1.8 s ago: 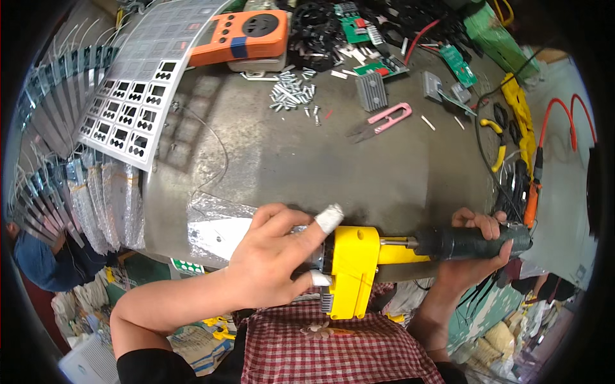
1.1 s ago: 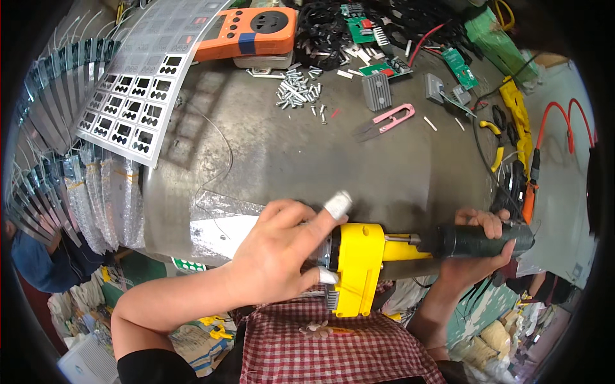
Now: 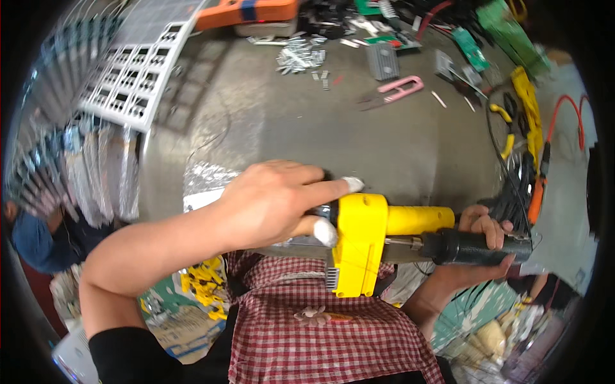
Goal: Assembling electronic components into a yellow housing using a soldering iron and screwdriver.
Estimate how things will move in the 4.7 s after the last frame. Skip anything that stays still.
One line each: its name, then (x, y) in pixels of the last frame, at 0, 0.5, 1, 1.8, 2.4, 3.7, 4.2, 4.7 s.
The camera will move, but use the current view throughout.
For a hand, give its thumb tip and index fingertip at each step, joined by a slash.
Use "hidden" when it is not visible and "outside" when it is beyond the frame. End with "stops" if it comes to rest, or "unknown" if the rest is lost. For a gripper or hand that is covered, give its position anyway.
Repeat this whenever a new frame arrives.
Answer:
assembled yellow pipe welder with cord: (361, 225) (364, 223) (328, 219) (329, 218) (348, 226) (334, 221) (336, 222) (350, 220)
dark green electric screwdriver: (473, 248) (473, 243) (528, 154) (500, 104) stops
orange pneumatic screwdriver: (537, 195) (537, 195) (537, 195) (542, 201) (493, 326) (480, 246) (479, 246) (470, 239)
left hand: (334, 238)/(347, 178) (323, 228)/(347, 183) (302, 230)/(318, 184) (296, 204)/(306, 152) (438, 346)/(440, 316) (309, 222)/(324, 178) (306, 223)/(325, 182) (326, 227)/(341, 174)
right hand: (511, 254)/(511, 225) (511, 248)/(507, 223) (552, 126)/(533, 123) (526, 207)/(532, 205) (505, 341)/(501, 220) (501, 237)/(495, 218) (500, 240)/(494, 217) (498, 227)/(487, 211)

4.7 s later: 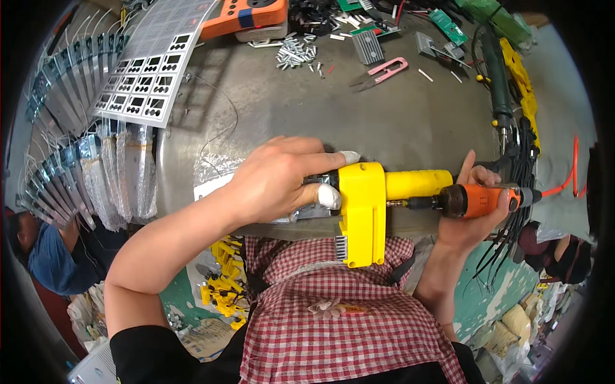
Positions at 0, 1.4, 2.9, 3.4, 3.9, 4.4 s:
assembled yellow pipe welder with cord: (362, 192) (346, 192) (371, 165) (373, 167) (342, 180) (346, 187)
orange pneumatic screwdriver: (480, 201) (540, 163) (537, 155) stops
yellow-handled pliers: hidden hidden (438, 240) (553, 249) (514, 108) (504, 115)
left hand: (340, 201)/(349, 152) (287, 230)/(301, 164) (305, 202)/(304, 135) (312, 202)/(308, 136) (302, 191)/(300, 161) (418, 199)/(448, 142)
right hand: (507, 189)/(494, 177) (545, 150)/(559, 156) (422, 255)/(435, 224) (467, 231)/(481, 186) (514, 129)/(525, 89) (559, 183)/(571, 173)

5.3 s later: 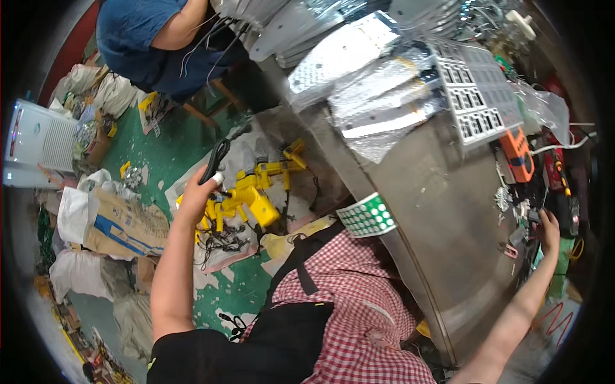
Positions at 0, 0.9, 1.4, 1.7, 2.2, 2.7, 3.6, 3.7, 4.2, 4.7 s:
bubble-wrapped heating plate: (394, 134) (394, 134) (391, 118) (414, 229) (419, 233) (420, 234) (451, 258) stops
black plastic ring: hidden hidden (466, 262) (477, 282) (470, 293) (454, 282) (466, 286) stops
yellow plastic housing with handle: hidden hidden hidden hidden hidden hidden (488, 216) (482, 220) (470, 204) (480, 210)
left hand: (219, 177)/(220, 170) (257, 129)/(251, 113) (388, 144)/(412, 90) (420, 269)/(469, 248) (453, 284)/(465, 278) (425, 281)/(468, 272) (492, 233)/(482, 207) (489, 232)/(477, 207) (476, 212)/(466, 186) (480, 228)/(480, 191)
right hand: (542, 211)/(542, 207) (555, 231)/(557, 232) (452, 274)/(471, 261) (462, 294)/(483, 273) (457, 305)/(486, 280) (485, 291)/(504, 273) (529, 252)/(530, 247) (534, 236)/(536, 233) (516, 210)/(514, 205) (504, 287)/(506, 285)

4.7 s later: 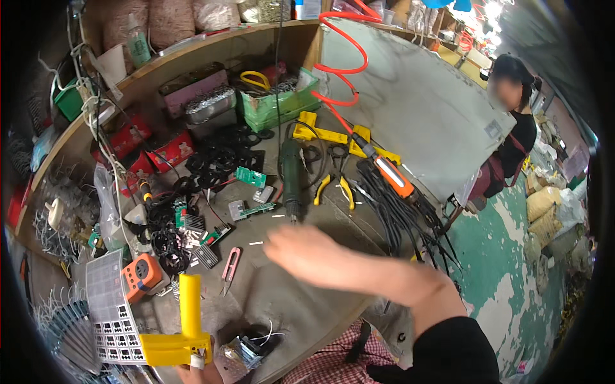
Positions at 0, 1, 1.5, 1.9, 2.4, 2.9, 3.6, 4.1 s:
dark green electric screwdriver: (291, 175) (291, 175) (291, 175) (291, 175) (291, 175) (291, 175) (291, 175) (318, 208)
bubble-wrapped heating plate: (235, 358) (235, 358) (235, 358) (235, 358) (221, 367) (223, 368) (218, 370) (221, 373)
black plastic ring: (261, 340) hidden hidden hidden hidden (260, 342) (254, 350) (260, 358)
yellow plastic housing with handle: (187, 344) (205, 323) (221, 314) (210, 315) (255, 330) (257, 316) (258, 322) (268, 331)
left hand: (196, 356)/(178, 334) (225, 337)/(203, 316) (243, 334)/(224, 304) (241, 326)/(219, 294) (279, 346)/(257, 319) (278, 353)/(246, 324) (269, 352)/(240, 331) (278, 360)/(249, 338)
right hand: (278, 253)/(277, 247) (248, 308)/(242, 298) (249, 317)/(226, 314) (238, 353)/(193, 332) (300, 328)/(264, 324) (300, 306)/(272, 301) (335, 184)/(332, 175) (319, 210)/(310, 187)

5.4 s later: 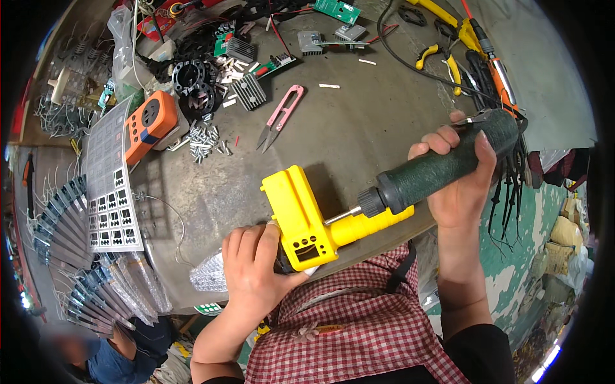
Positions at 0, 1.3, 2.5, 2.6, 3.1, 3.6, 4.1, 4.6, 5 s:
dark green electric screwdriver: (437, 165) (391, 165) (441, 163) (439, 162) (437, 163) (444, 159) (456, 178) (455, 196) (450, 201)
bubble-wrapped heating plate: (224, 269) (219, 269) (223, 268) (222, 269) (215, 272) (217, 271) (212, 268) stops
black plastic ring: (283, 259) (289, 245) (289, 255) (288, 254) (290, 250) (292, 249) (284, 239) (282, 241) (287, 236)
left hand: (305, 264)/(276, 227) (310, 262)/(277, 216) (306, 263)/(279, 224) (306, 263)/(278, 226) (318, 270)/(280, 219) (323, 267)/(282, 222) (292, 260)/(279, 217) (291, 261)/(280, 218) (295, 254)/(282, 215)
right hand: (487, 137)/(457, 113) (439, 128)/(411, 106) (482, 138)/(460, 113) (481, 134)/(457, 111) (480, 133)/(456, 110) (486, 132)/(463, 109) (506, 151)/(481, 118) (503, 178)/(484, 145) (498, 185)/(481, 151)

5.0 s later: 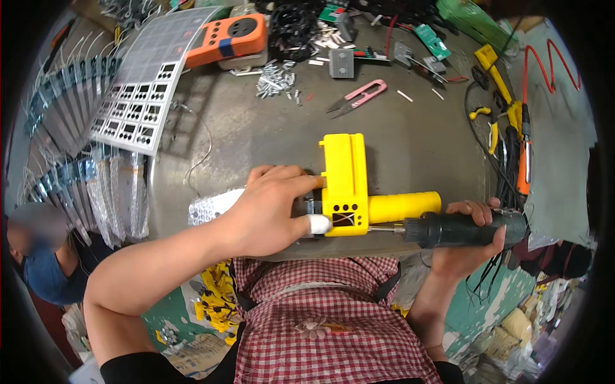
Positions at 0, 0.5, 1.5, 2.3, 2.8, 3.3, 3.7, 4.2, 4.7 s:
dark green electric screwdriver: (463, 229) (478, 212) (465, 126) stops
bubble-wrapped heating plate: (231, 205) (235, 210) (208, 226) (208, 226) (252, 216) stops
black plastic ring: (318, 204) (326, 204) (336, 208) (336, 208) (313, 211) (322, 214) stops
yellow plastic housing with handle: (346, 188) (351, 190) (361, 195) (361, 195) (342, 187) (351, 198) stops
sheet of panel labels: (149, 82) (149, 82) (149, 82) (149, 82) (149, 82) (148, 85) (167, 71) (162, 60) (163, 59)
sheet of round green stickers: (187, 251) (187, 251) (185, 259) (178, 264) stops
left hand: (317, 225)/(317, 185) (330, 229)/(326, 179) (202, 257)/(198, 248) (183, 257)/(172, 251) (271, 244)/(251, 220) (148, 138)/(155, 120) (168, 102)/(169, 88) (180, 79)/(178, 70) (181, 75)/(179, 66)
right hand: (504, 230)/(498, 201) (523, 199)/(507, 173) (200, 253)/(191, 246) (222, 207)/(217, 199) (377, 178)/(376, 169) (203, 86)/(167, 60) (195, 87)/(174, 62) (189, 65)/(187, 53) (188, 68)/(189, 61)

